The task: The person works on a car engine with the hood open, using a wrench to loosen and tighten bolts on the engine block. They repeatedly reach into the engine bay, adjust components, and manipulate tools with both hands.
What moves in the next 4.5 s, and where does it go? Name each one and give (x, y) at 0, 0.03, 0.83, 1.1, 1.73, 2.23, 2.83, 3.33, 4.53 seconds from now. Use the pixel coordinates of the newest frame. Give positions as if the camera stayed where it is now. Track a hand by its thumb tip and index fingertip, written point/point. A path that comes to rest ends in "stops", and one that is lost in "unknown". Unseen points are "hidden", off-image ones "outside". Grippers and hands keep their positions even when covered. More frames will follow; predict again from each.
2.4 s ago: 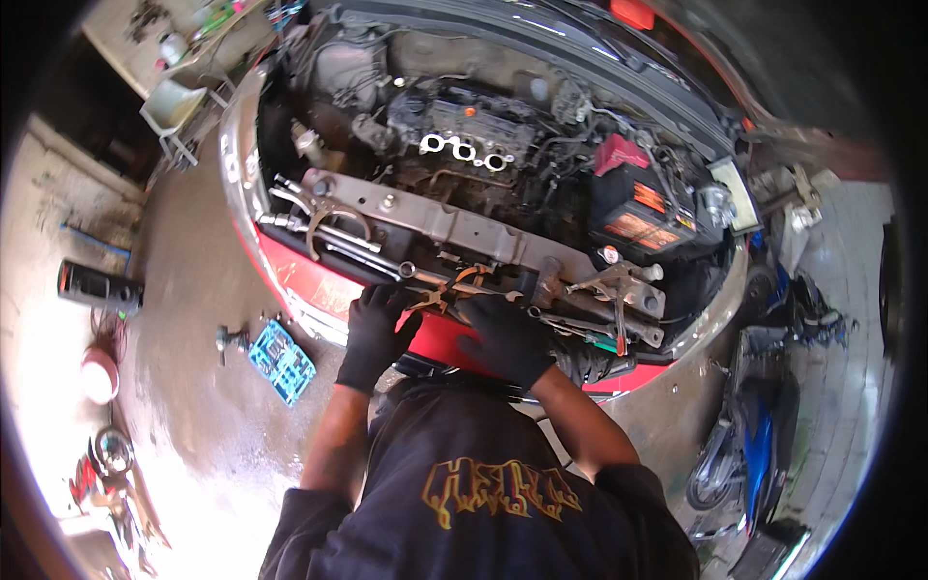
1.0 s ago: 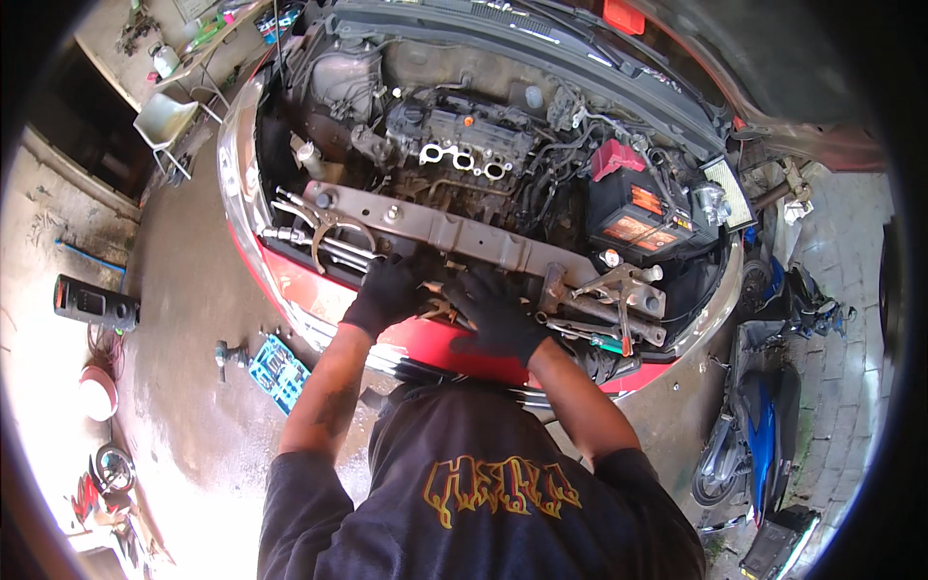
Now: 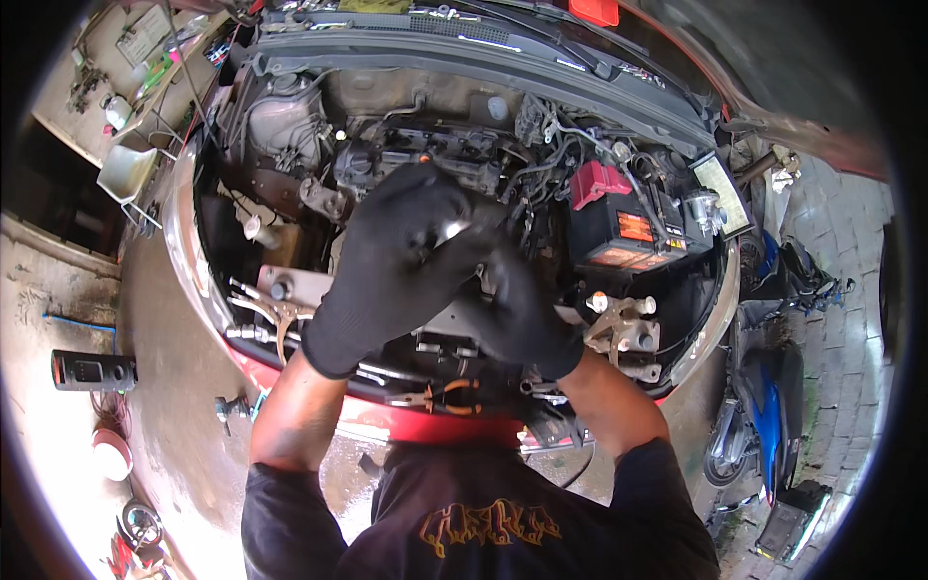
chrome L-shaped socket wrench: (467, 242) (473, 219) (513, 162) (506, 161) (497, 165) (497, 163) (506, 164) (497, 166) hidden
left hand: (476, 246)/(477, 221) (489, 219)/(487, 188) (546, 222)/(526, 187) (539, 224)/(527, 189) (542, 241)/(531, 219) (548, 226)/(530, 198) (551, 225)/(535, 198) (515, 197)/(515, 189) (528, 105)/(523, 107)
right hand: (445, 290)/(437, 234) (461, 259)/(453, 208) (522, 114)/(503, 121) (519, 112)/(506, 113) (495, 105)/(488, 116) (496, 101)/(491, 108) (507, 104)/(504, 111) (500, 105)/(500, 105) (509, 114)/(510, 112)

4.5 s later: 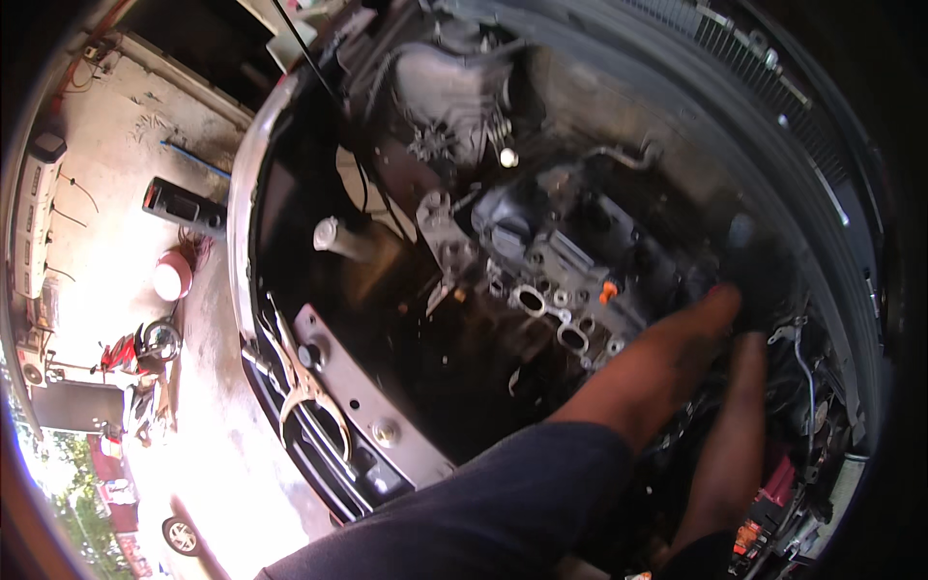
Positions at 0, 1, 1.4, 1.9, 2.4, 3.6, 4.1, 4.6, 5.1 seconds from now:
chrome L-shaped socket wrench: hidden hidden (696, 329) (698, 333) (705, 346) (745, 330) (731, 326) (728, 321) (723, 323)
left hand: (775, 257)/(769, 253) (782, 281)/(779, 271) (763, 298)/(765, 282) (773, 301)/(761, 277) (763, 336)/(755, 296) (701, 312)/(699, 291) stops
right hand: (751, 255)/(752, 250) (758, 284)/(763, 275) (744, 270)/(750, 259) (733, 274)/(739, 256) (719, 300)/(728, 278) (793, 267)/(762, 283) (765, 262)/(753, 276) (772, 262)/(752, 263) (749, 281)/(749, 278)

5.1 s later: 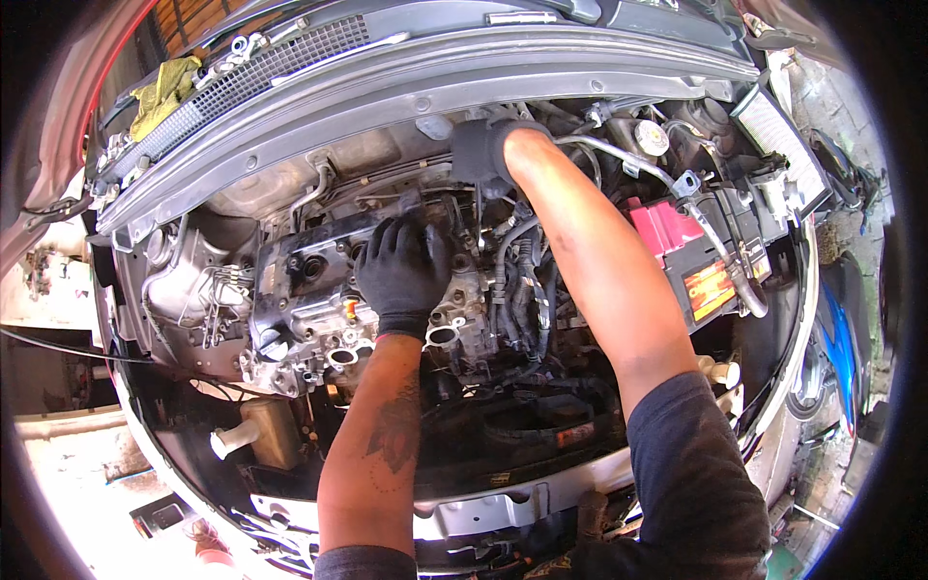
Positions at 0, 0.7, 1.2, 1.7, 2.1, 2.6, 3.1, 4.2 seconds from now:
chrome L-shaped socket wrench: (478, 203) (466, 211) (473, 191) (477, 201) (486, 214) (479, 223) (487, 227) (490, 213)
right hand: (453, 158)/(462, 150) (404, 130)/(420, 127) (445, 109)/(442, 138) (443, 130)/(437, 157) (466, 165)/(453, 179) (449, 189)/(449, 184) (468, 203)/(474, 201) (477, 186)/(487, 182)

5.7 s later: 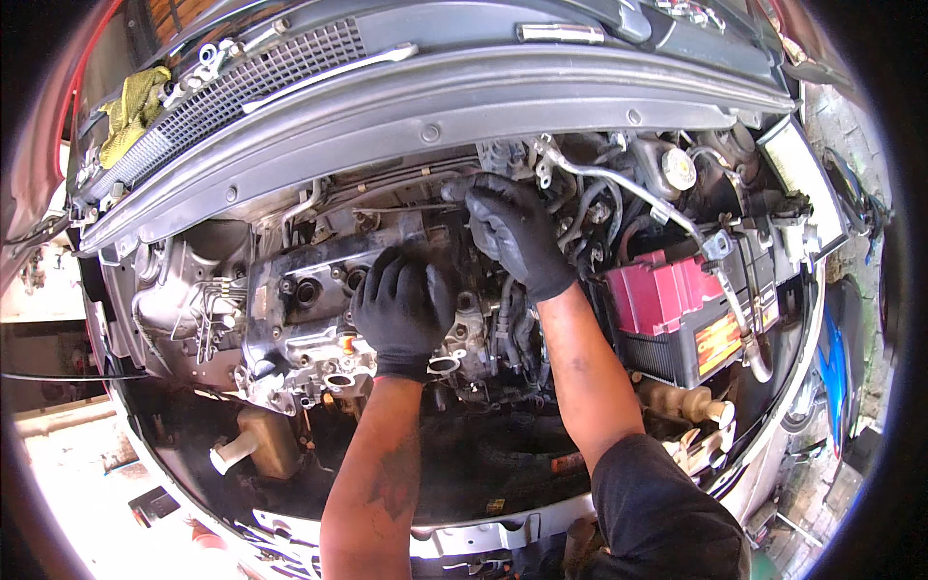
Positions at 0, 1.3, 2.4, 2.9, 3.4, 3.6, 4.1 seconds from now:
chrome L-shaped socket wrench: (486, 239) (482, 258) (496, 236) (479, 224) (482, 222) (479, 226) (480, 215)
right hand: (474, 197)/(451, 194) (487, 220)/(475, 209) (481, 171)/(464, 184) (454, 117)/(443, 142) (445, 138)/(431, 146) (457, 126)/(450, 162) (471, 114)/(467, 160)

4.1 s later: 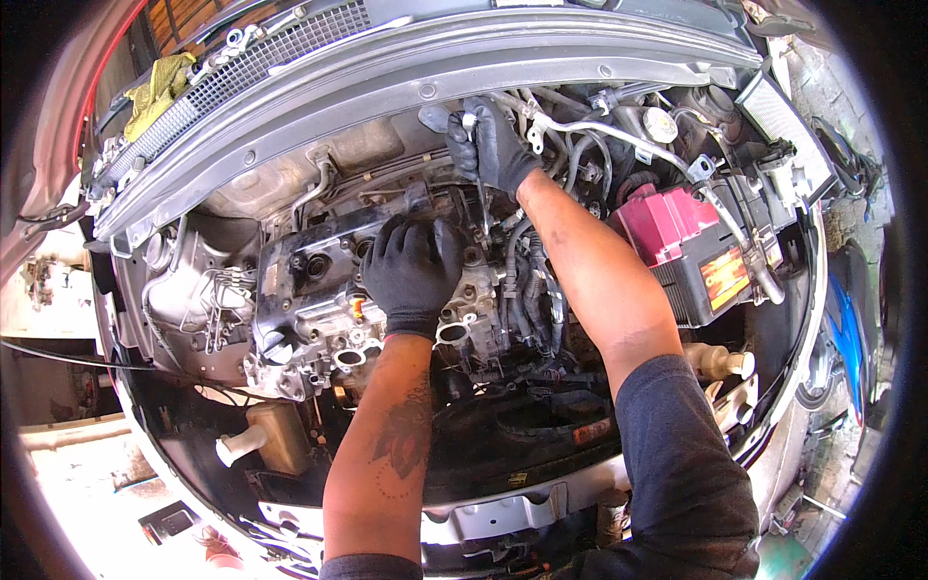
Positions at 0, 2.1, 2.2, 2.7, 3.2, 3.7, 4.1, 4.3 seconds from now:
chrome L-shaped socket wrench: (480, 186) (477, 182) (478, 173) (483, 180) (482, 185) (491, 201) (499, 210) (494, 213)
right hand: (464, 95)/(463, 135) (447, 151)/(447, 154) (450, 155)/(457, 158) (455, 149)/(460, 155) (465, 153)/(473, 152) (471, 175)/(480, 183) (487, 195)/(491, 184) (492, 194)/(493, 178)

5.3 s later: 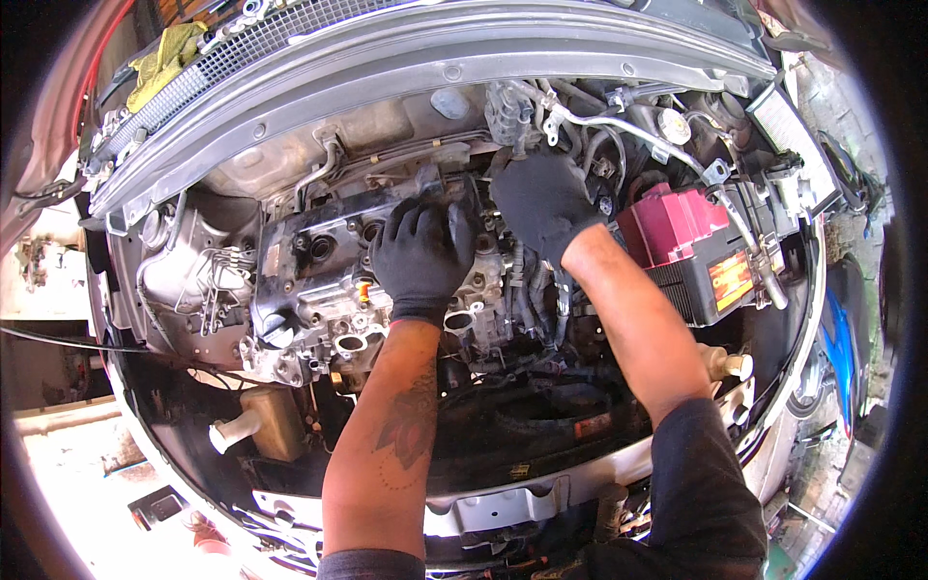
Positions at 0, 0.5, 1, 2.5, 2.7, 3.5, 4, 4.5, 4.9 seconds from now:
chrome L-shaped socket wrench: (508, 210) (505, 213) (494, 202) (506, 219) (507, 214) (525, 185) (523, 168) (507, 179) (529, 183)
left hand: (454, 211)/(439, 207) (456, 214)/(443, 200) (485, 200)/(465, 185) (537, 211)/(521, 191) (537, 213)/(518, 191) (461, 188)/(436, 180) (463, 188)/(435, 178) (462, 190)/(428, 179) (469, 185)/(433, 176)
right hand: (509, 191)/(511, 188) (507, 204)/(511, 206) (482, 161)/(476, 171) (492, 222)/(485, 207) (487, 224)/(481, 210) (526, 136)/(511, 151) (503, 131)/(501, 151) (475, 116)/(480, 128) (537, 133)/(518, 146)

